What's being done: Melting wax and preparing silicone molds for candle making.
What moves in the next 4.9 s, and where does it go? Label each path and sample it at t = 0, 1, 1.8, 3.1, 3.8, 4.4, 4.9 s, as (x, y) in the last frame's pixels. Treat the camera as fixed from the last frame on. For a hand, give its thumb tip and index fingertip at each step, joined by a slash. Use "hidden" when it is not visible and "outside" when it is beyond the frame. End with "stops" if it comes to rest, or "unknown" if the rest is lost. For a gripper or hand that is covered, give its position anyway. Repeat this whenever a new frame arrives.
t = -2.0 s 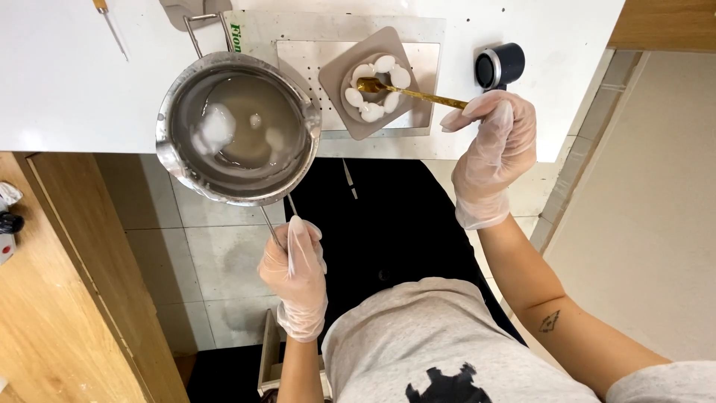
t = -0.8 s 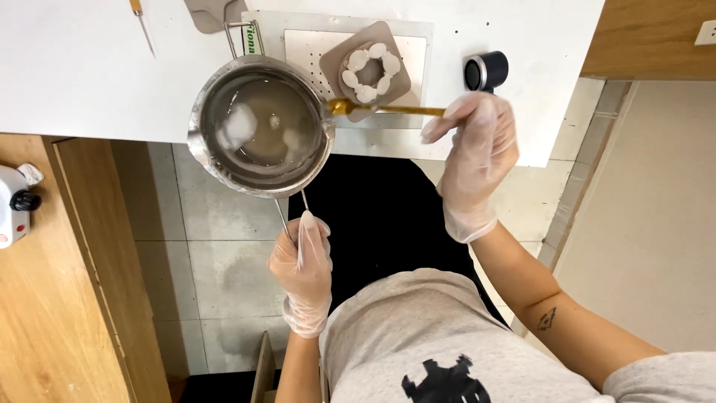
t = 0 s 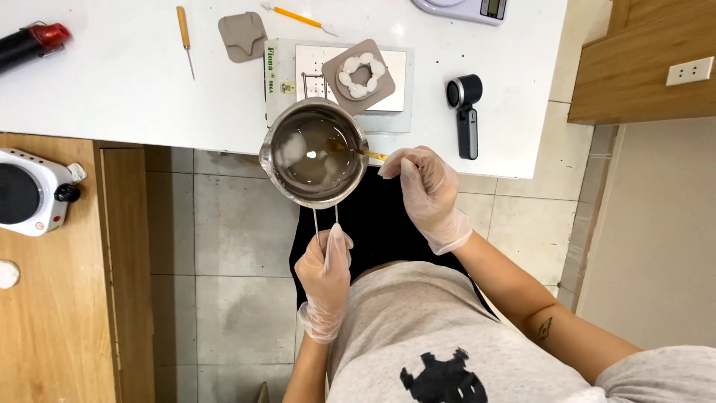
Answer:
steel melting pot: (314, 153) (229, 166) outside outside stops
gold spoon: (360, 152) outside stops
black handheld fan: (465, 107) (465, 107) (465, 107) (482, 84) outside (432, 7) (399, 21)
left hand: (337, 229)/(345, 244) (282, 226)/(300, 240) (32, 223)/(73, 223) (306, 153)/(299, 142) unknown
right hand: (403, 161)/(396, 161) (362, 185)/(354, 177) (374, 159)/(363, 157) (513, 103)/(513, 105) (452, 57)/(469, 18) (422, 27)/(425, 28) (385, 44)/(404, 34)

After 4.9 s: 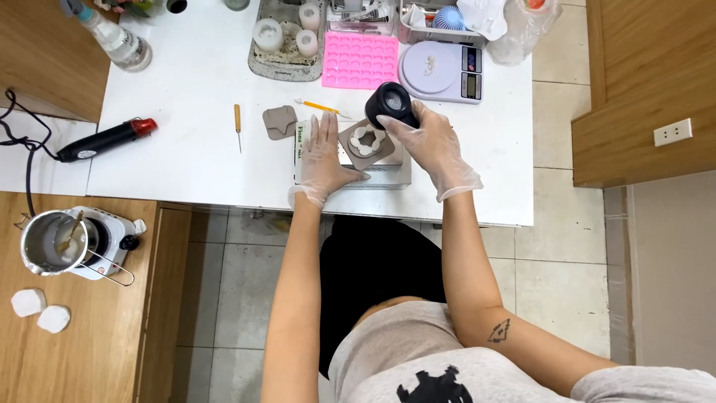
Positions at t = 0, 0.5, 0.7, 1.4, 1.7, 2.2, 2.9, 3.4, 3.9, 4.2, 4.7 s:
black handheld fan: (393, 107) (392, 109) (398, 105) (417, 111) (395, 122) (394, 128) (400, 124) (399, 139) (384, 146) (387, 137) (391, 133)
left hand: (367, 181)/(329, 113) (350, 178)/(335, 114) (343, 174)/(335, 115) (339, 171)/(335, 115) (347, 158)/(336, 114) (351, 166)/(338, 116) (352, 164)/(338, 116) (350, 166)/(338, 114) (347, 158)/(337, 112) stops
right hand: (381, 122)/(397, 115) (383, 124)/(402, 114) (388, 119)/(405, 110) (406, 126)/(426, 121) (394, 138)/(403, 126) (391, 148)/(399, 134) (402, 147)/(412, 127) (397, 160)/(412, 140) (391, 163)/(401, 147) (378, 161)/(402, 145) (396, 165)/(405, 144)

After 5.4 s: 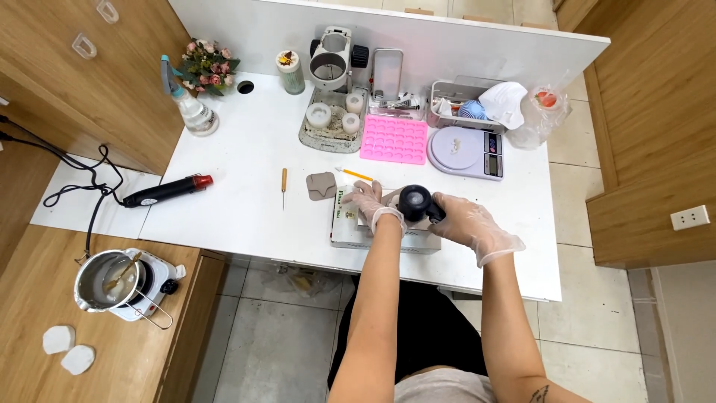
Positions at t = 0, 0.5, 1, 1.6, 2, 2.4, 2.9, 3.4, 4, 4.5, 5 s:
black handheld fan: (418, 205) (431, 197) (429, 205) (427, 207) (429, 200) (427, 198) (428, 203) (427, 205) (435, 204) (445, 195) (439, 211)
left hand: (370, 230)/(384, 192) (375, 216)/(373, 180) (368, 232)/(380, 190) (370, 235)/(381, 192) (369, 234)/(388, 191) (365, 240)/(397, 192) (363, 239)/(374, 190) (364, 237)/(376, 193) stops
right hand: (433, 229)/(437, 210) (439, 224)/(445, 210) (438, 228)/(442, 212) (433, 228)/(441, 212) (431, 226)/(441, 209) (428, 225)/(440, 211) (429, 229)/(441, 212) (431, 230)/(443, 214) (434, 229)/(447, 213) (440, 221)/(454, 206) (439, 231)/(450, 214)

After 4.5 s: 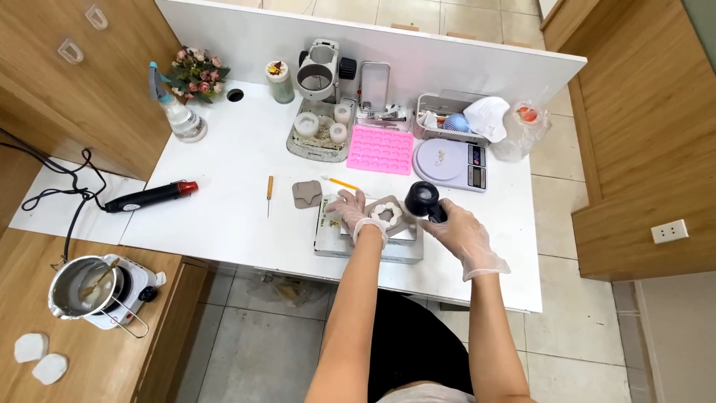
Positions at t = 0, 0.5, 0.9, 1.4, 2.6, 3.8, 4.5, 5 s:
black handheld fan: (425, 201) (419, 217) (415, 203) (430, 205) (437, 207) (437, 187) (454, 216) (483, 277)
left hand: (351, 240)/(360, 198) (351, 241)/(363, 199) (357, 239)/(368, 200) (351, 242)/(363, 199) (352, 245)/(352, 199) (362, 238)/(362, 195) (374, 224)/(369, 191) (379, 225)/(373, 189)
right hand: (419, 227)/(435, 213) (418, 236)/(431, 220) (415, 228)/(427, 212) (430, 229)/(441, 213) (447, 226)/(445, 210) (444, 205)/(446, 193) (451, 230)/(465, 216) (479, 265)/(471, 279)

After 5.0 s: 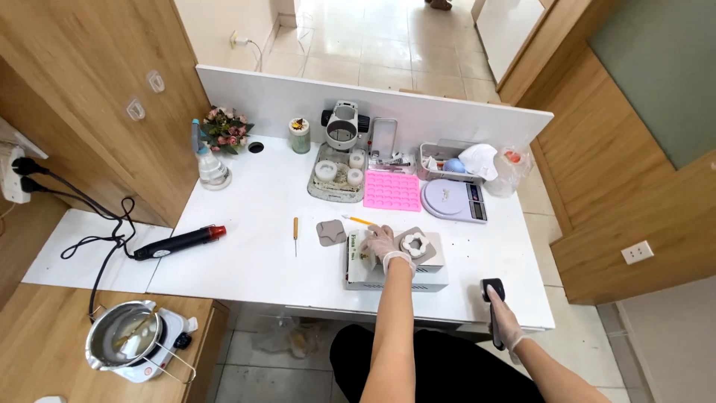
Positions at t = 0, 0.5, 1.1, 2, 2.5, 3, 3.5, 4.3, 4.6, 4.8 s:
black handheld fan: (493, 300) (481, 294) (490, 295) (491, 273) (454, 243) (442, 252) (443, 251) (443, 251) (446, 251) (446, 245)
left hand: (390, 258)/(381, 225) (388, 261)/(378, 229) (381, 249)/(374, 224) (385, 272)/(376, 235) (392, 271)/(379, 230) (385, 265)/(377, 230) (389, 271)/(378, 231) (388, 269)/(380, 228) stops
right hand: (490, 288)/(482, 304) (473, 285)/(484, 293) (481, 287)/(485, 295) (487, 269)/(481, 271) (446, 252)/(446, 241) (436, 264)/(433, 245) (436, 260)/(432, 245) (438, 262)/(434, 243) (440, 259)/(436, 241) (439, 252)/(437, 246)

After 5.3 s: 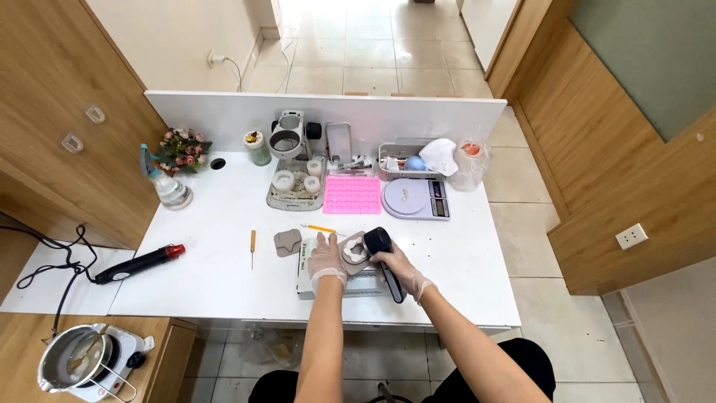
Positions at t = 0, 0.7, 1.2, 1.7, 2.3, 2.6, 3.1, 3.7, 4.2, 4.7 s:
left hand: (339, 271)/(330, 231) (362, 284)/(340, 230) (351, 276)/(341, 230) (353, 274)/(341, 230) (346, 279)/(340, 231) (342, 280)/(342, 231) (338, 266)/(344, 232) (343, 269)/(345, 231) (352, 273)/(345, 228) (348, 276)/(346, 232)

